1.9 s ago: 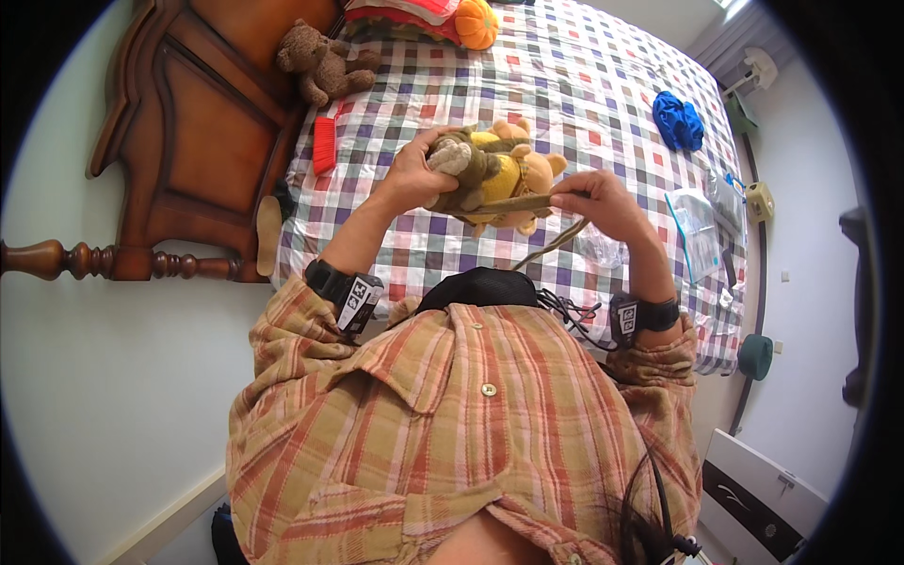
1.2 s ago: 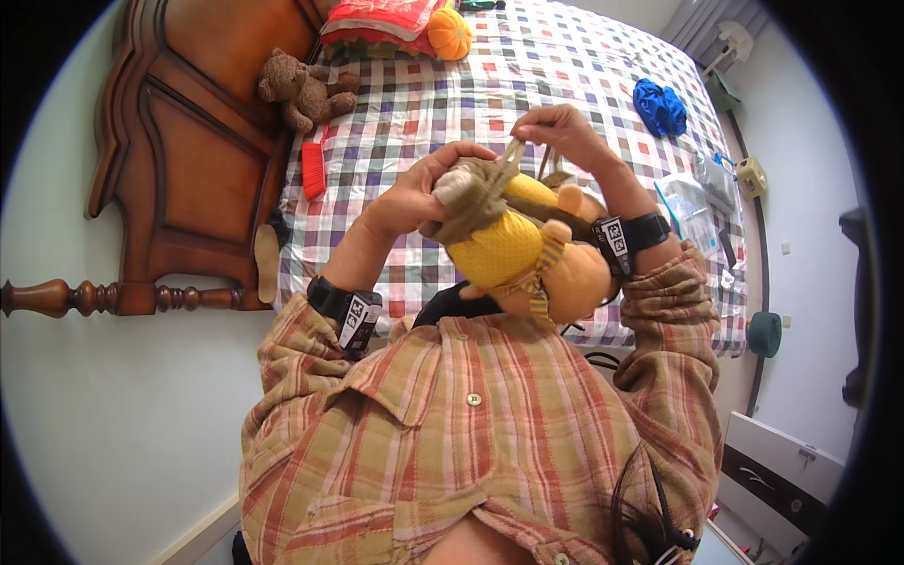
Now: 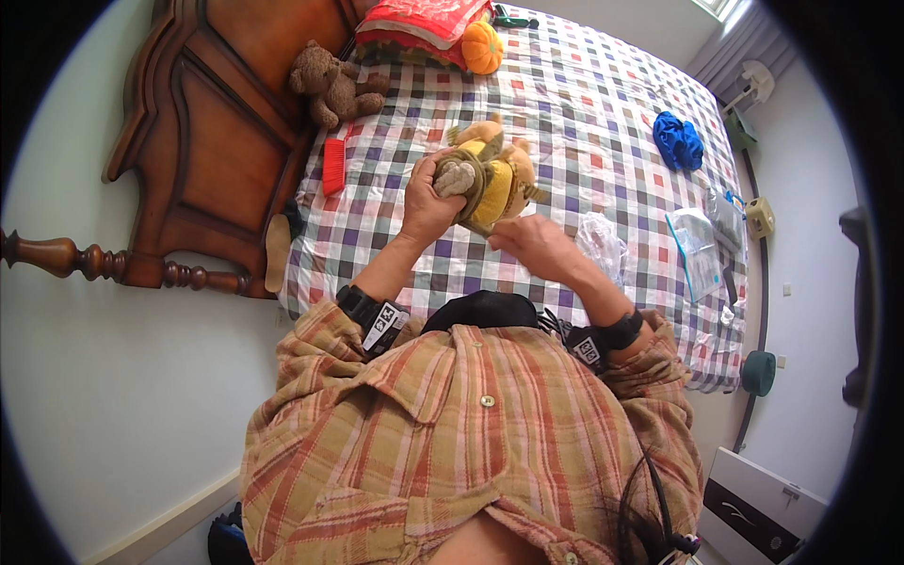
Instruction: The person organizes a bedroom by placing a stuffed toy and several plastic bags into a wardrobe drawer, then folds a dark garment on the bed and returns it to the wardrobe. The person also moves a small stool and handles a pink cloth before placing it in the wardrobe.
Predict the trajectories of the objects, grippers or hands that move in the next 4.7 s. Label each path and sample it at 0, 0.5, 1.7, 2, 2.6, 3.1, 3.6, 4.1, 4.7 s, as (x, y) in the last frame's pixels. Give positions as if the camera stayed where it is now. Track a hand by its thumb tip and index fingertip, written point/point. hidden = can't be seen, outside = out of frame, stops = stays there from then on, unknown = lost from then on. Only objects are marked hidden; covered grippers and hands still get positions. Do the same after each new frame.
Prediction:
plush bear bag with yellow shirt: (484, 181) (501, 263) (398, 144) (302, 226) (285, 493) (329, 528) (380, 552) (376, 527) hidden
left hand: (458, 193)/(456, 154) (471, 236)/(497, 205) (376, 166)/(370, 142) (332, 222)/(311, 206) (355, 443)/(326, 439) (436, 517)/(438, 518) (450, 504)/(454, 499) (460, 472)/(462, 476) (456, 477)/(461, 478)
right hand: (496, 242)/(502, 243) (531, 203)/(530, 201) (439, 180)/(438, 172) (381, 239)/(375, 226) (326, 402)/(324, 408) (352, 453)/(347, 446) (391, 503)/(391, 501) (392, 498)/(392, 495) (421, 493)/(415, 487)

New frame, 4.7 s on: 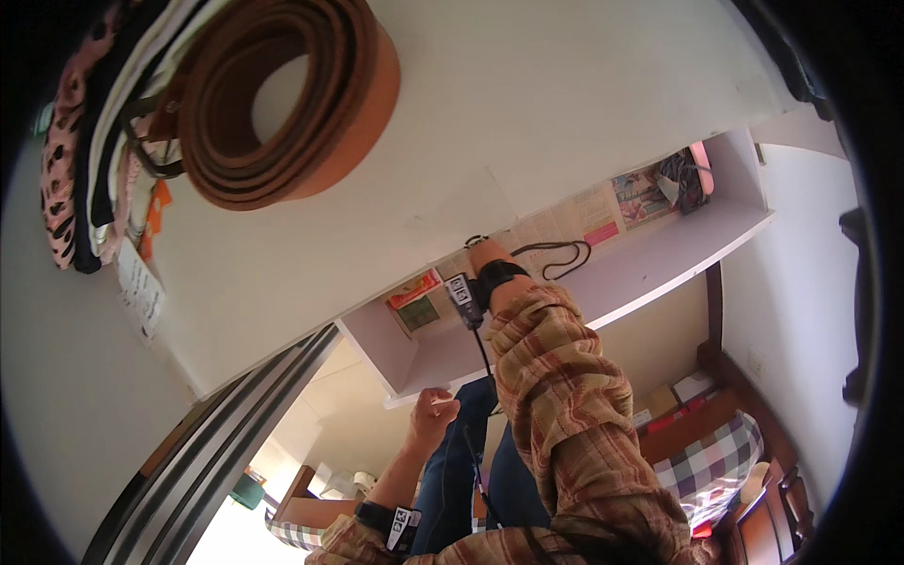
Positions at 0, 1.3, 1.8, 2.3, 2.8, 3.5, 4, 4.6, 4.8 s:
left hand: (457, 402)/(447, 395) (553, 447)/(554, 429) (598, 517)/(604, 506) outside/(529, 556) (513, 542)/(517, 534) outside/(477, 559) outside (406, 560)/(447, 563) (406, 555)/(448, 560)
right hand: (457, 245)/(469, 228) (545, 557)/(549, 549) (417, 533)/(423, 532) outside outside/(489, 564) outside outside outside outside

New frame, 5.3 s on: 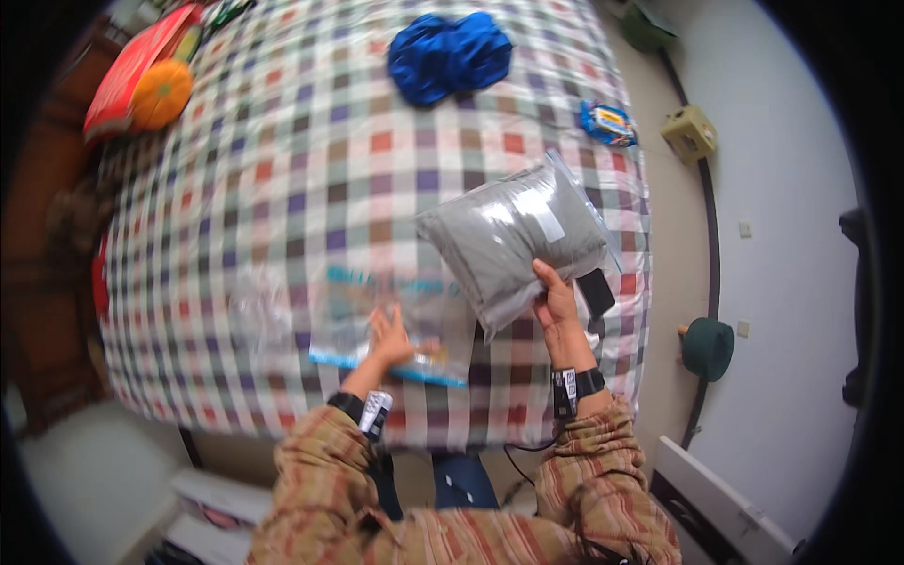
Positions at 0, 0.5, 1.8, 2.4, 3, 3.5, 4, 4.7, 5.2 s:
clear zip bag with blue seal: (391, 325) hidden hidden hidden hidden (362, 299) (362, 299) (361, 302) (322, 297)
zip bag packed with gray clothing: (514, 240) (279, 489) (204, 515) (238, 503) (200, 478) stops
crumpled clear plastic bag: (263, 314) (263, 314) (263, 314) (263, 314) (263, 314) (263, 314) (263, 314) (263, 314) (246, 291)
left hand: (435, 347)/(389, 307) (292, 509)/(295, 475) (239, 526)/(243, 525) (259, 524)/(260, 523) (240, 511)/(239, 509) (199, 476)/(201, 468) (224, 403)/(227, 391) (309, 332)/(300, 318) (278, 349)/(263, 344)
right hand: (535, 264)/(537, 253) (352, 467)/(341, 435) (203, 517)/(198, 505) (242, 509)/(241, 497) (190, 446)/(192, 437) (271, 434)/(279, 422) (403, 421)/(410, 411) (409, 340)/(422, 334) (351, 321)/(374, 303)

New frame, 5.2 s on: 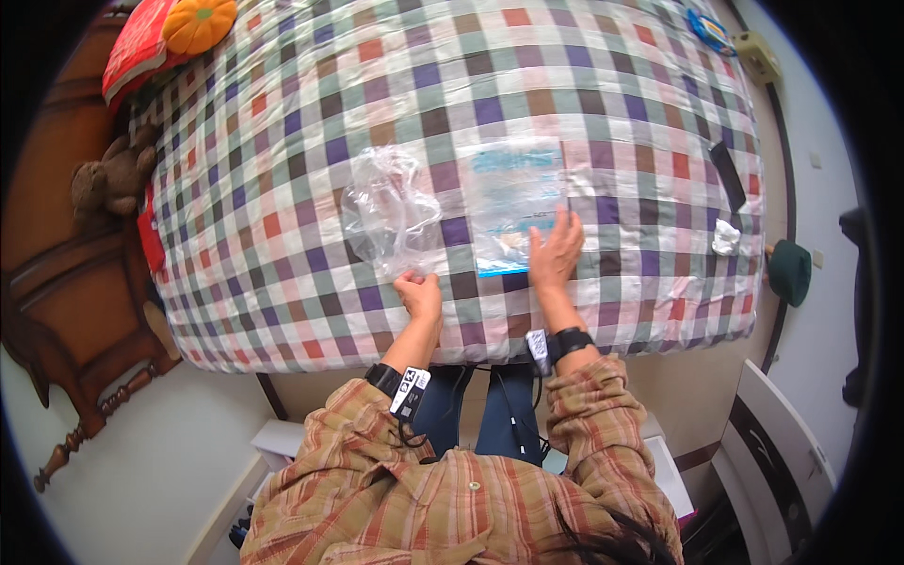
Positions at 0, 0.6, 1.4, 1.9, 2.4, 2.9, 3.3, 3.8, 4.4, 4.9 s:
clear zip bag with blue seal: (517, 202) (620, 272) (607, 279) (608, 293) (376, 391) (315, 429) (263, 432) (266, 417) (269, 408) (303, 409)
crumpled clear plastic bag: (391, 210) (457, 208) (483, 213) (494, 243) stops
left hand: (432, 274)/(408, 272) (457, 252)/(449, 241) (477, 236)/(478, 225) (552, 327)/(524, 295) (380, 423)/(363, 398) (327, 460)/(325, 456) (341, 466)/(343, 462) (310, 429)/(313, 427) (311, 438)/(318, 432) (317, 446)/(317, 442)
right hand: (534, 230)/(563, 208) (624, 305)/(637, 300) (607, 305)/(612, 300) (597, 322)/(596, 302) (437, 350)/(431, 344) (301, 415)/(304, 408) (251, 427)/(251, 422) (261, 411)/(259, 410) (265, 407)/(261, 399) (313, 414)/(316, 410)

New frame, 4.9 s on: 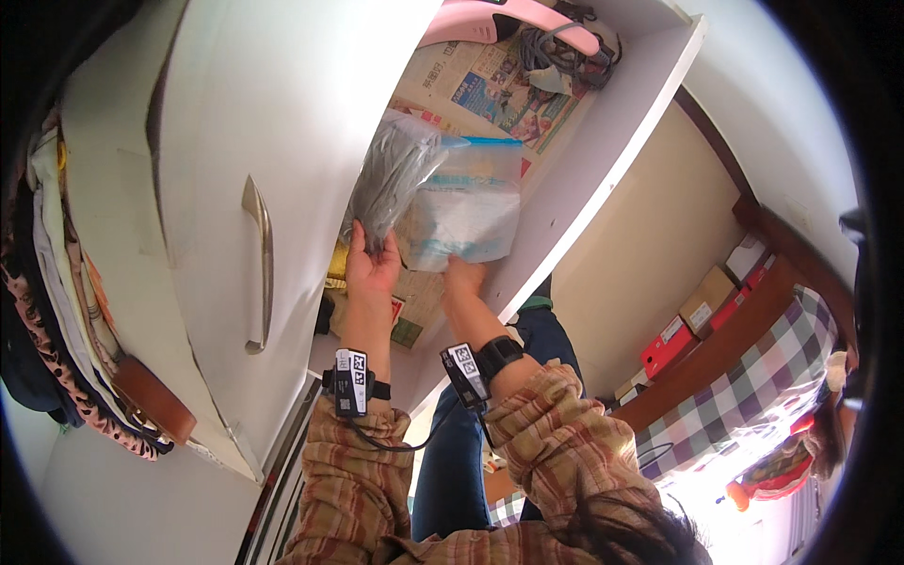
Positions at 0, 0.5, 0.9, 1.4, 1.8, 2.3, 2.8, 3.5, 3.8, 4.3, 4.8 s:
clear zip bag with blue seal: (463, 201) (459, 211) (431, 215) stops
crumpled clear plastic bag: (566, 525) (566, 525) (566, 525) (566, 525) (566, 525) (566, 525) (566, 525) (566, 525) (566, 525) (559, 522) outside
left hand: (353, 223)/(364, 217) (376, 227)/(391, 223) (423, 345)/(424, 330) (460, 387)/(457, 378) (598, 439)/(596, 430) (600, 498)/(605, 489) (564, 514)/(566, 506) (524, 512)/(531, 498) (468, 511)/(471, 496) (487, 548)/(490, 533) outside
right hand: (454, 250)/(458, 248) (389, 287)/(382, 291) (507, 359)/(497, 336) (568, 502)/(573, 496) (487, 535)/(488, 530) outside outside outside (545, 546)/(547, 537) (554, 530)/(558, 525) outside

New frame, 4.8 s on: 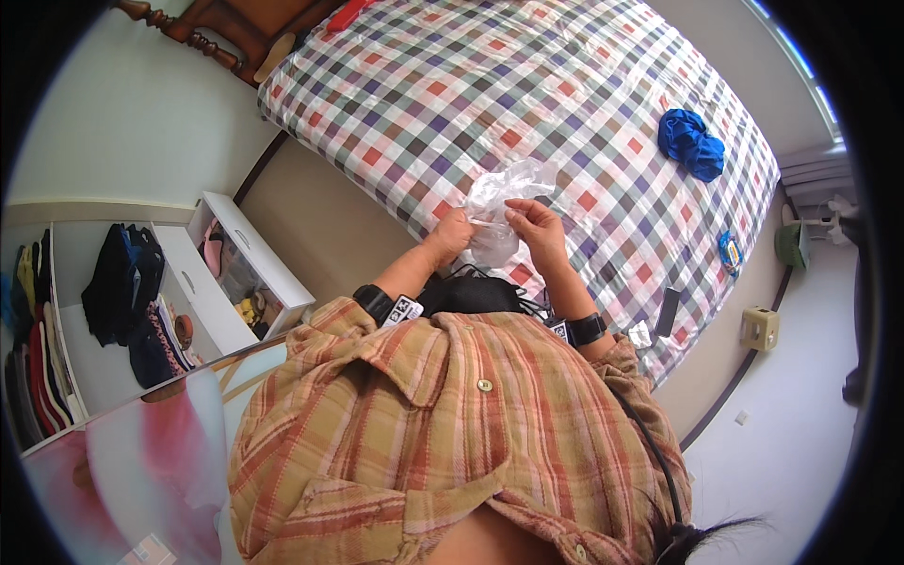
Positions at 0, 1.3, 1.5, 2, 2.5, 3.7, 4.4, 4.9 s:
crumpled clear plastic bag: (501, 208) (427, 184) (419, 185) (462, 211) (496, 305) (668, 447) (745, 405) (772, 347)
left hand: (492, 224)/(500, 211) (388, 194)/(404, 181) (424, 197)/(441, 186) (416, 204)/(438, 202) (468, 279)/(477, 280) (686, 439)/(682, 443) (758, 395)/(755, 397) (777, 338)/(773, 339)
right hand: (508, 214)/(505, 203) (476, 185)/(475, 169) (431, 199)/(425, 188) (458, 223)/(464, 210) (605, 343)/(610, 342) (587, 518)/(585, 516) (704, 479)/(702, 478) (765, 387)/(764, 384)

